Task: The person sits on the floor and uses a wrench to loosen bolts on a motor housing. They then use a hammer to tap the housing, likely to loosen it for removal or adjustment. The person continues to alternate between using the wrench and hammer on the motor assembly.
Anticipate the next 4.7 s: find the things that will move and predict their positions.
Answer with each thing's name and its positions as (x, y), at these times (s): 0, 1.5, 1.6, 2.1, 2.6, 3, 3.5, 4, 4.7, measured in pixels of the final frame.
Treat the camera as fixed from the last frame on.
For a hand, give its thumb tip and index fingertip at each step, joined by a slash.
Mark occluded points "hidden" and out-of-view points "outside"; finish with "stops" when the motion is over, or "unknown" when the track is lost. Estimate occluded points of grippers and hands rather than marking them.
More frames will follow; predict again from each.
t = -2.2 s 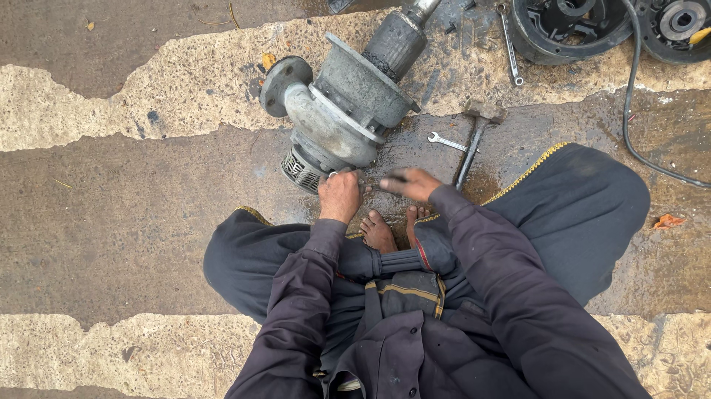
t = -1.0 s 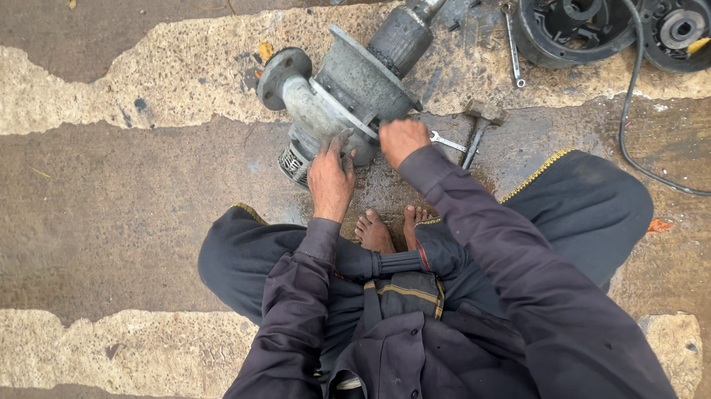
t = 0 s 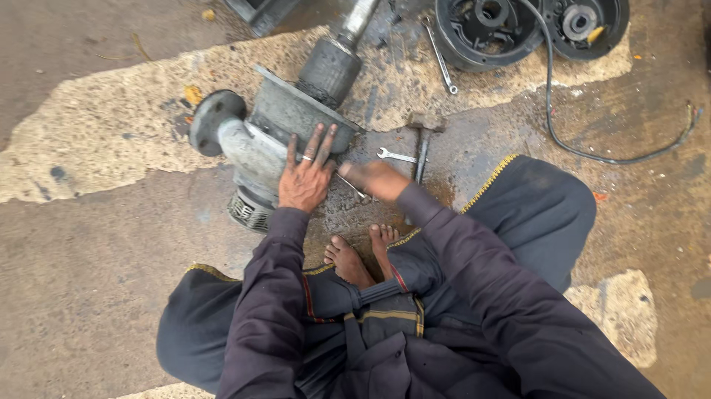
sledge hammer with dark handle: (423, 144) (411, 102) (419, 109) (386, 196) (412, 199) (425, 141) (422, 149) stops
dark steel wrench: (351, 185) (351, 185) (351, 185) (351, 185) (351, 185) (351, 185) (343, 167) (334, 160) (327, 167)
left hand: (327, 169)/(324, 170) (335, 158)/(330, 158) (335, 159)/(329, 161) (333, 159)/(331, 162) (334, 157)/(332, 151) (285, 138)/(272, 113) (270, 138)/(251, 119) stops
right hand: (352, 168)/(354, 174) (451, 176)/(454, 176) (447, 183)/(454, 182) (434, 226)/(445, 213) (449, 213)/(464, 206) (444, 164)/(453, 160) (364, 179)/(360, 169) (350, 159)/(360, 162) (341, 173)/(355, 177)

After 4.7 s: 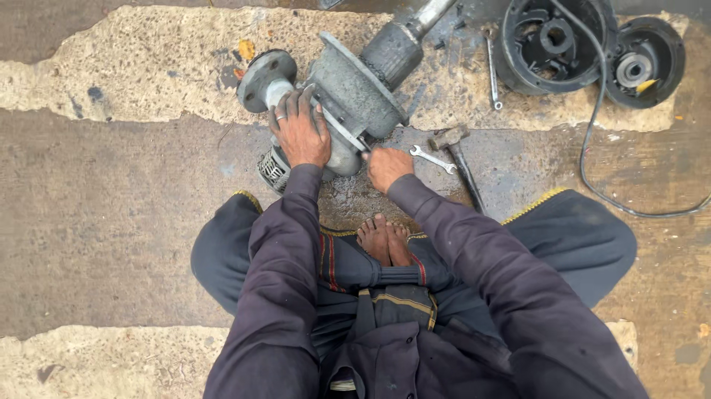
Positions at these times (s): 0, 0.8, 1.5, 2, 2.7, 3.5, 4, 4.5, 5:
dark steel wrench: (367, 151) (378, 164) (378, 149) (369, 149) (378, 138) (496, 189) (544, 255) (569, 243) (666, 159)
left hand: (319, 108)/(310, 88) (322, 125)/(319, 104) (314, 115)/(310, 94) (317, 118)/(311, 96) (329, 93)/(304, 69) (372, 152)/(370, 133) (416, 247)/(417, 238) (427, 251)/(425, 237) (428, 240)/(419, 224)
right hand: (372, 162)/(384, 169) (380, 184)/(385, 175) (384, 160)/(393, 167) (381, 169)/(382, 162) (389, 147)/(389, 135) (484, 181)/(470, 185) (544, 211)/(479, 205) (558, 213)/(502, 203) (654, 163)/(610, 146)

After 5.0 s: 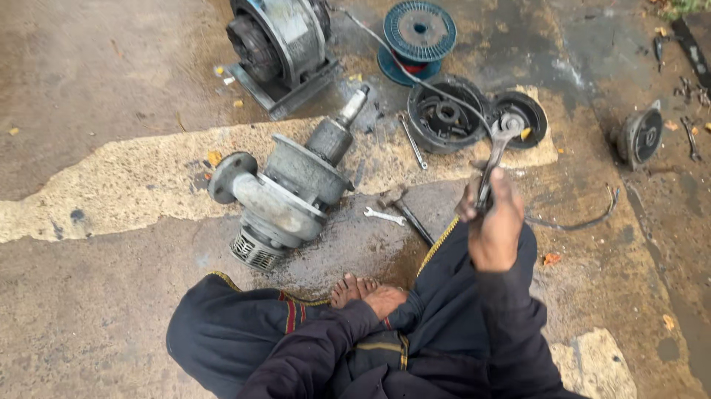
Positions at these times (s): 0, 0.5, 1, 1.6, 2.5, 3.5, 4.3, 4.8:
small silver open-ended wrench: (384, 216) (384, 216) (384, 216) (384, 216) (384, 216) (365, 217) (332, 201) (324, 199)
dark steel wrench: (491, 164) (433, 215) (398, 229) (424, 217) (385, 242) (402, 259) stops
left hand: (397, 292)/(387, 280) (377, 283)/(360, 273) (353, 272)/(344, 278) (346, 305)/(347, 296) (287, 208)/(265, 192) stops
right hand: (501, 173)/(477, 169) (442, 201)/(427, 200) (395, 214)/(388, 219) (425, 208)/(413, 208) (391, 238)/(400, 236) (363, 211)/(363, 221) (331, 203)/(332, 202) (316, 203)/(325, 195)

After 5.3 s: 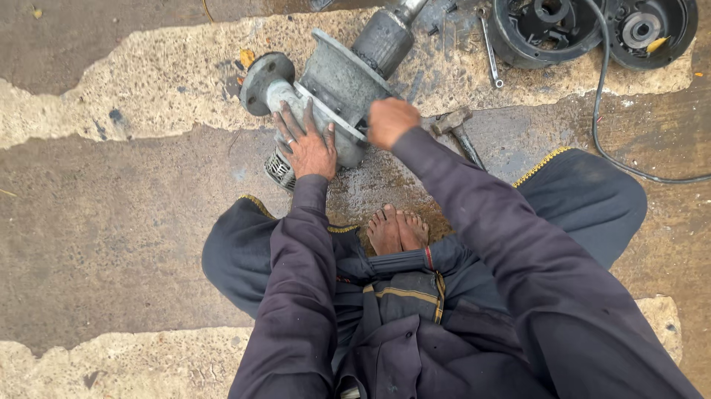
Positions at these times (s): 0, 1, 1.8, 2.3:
right hand: (376, 134)/(382, 135) (370, 121)/(380, 124) (378, 148)/(384, 153) (372, 148)/(377, 155)

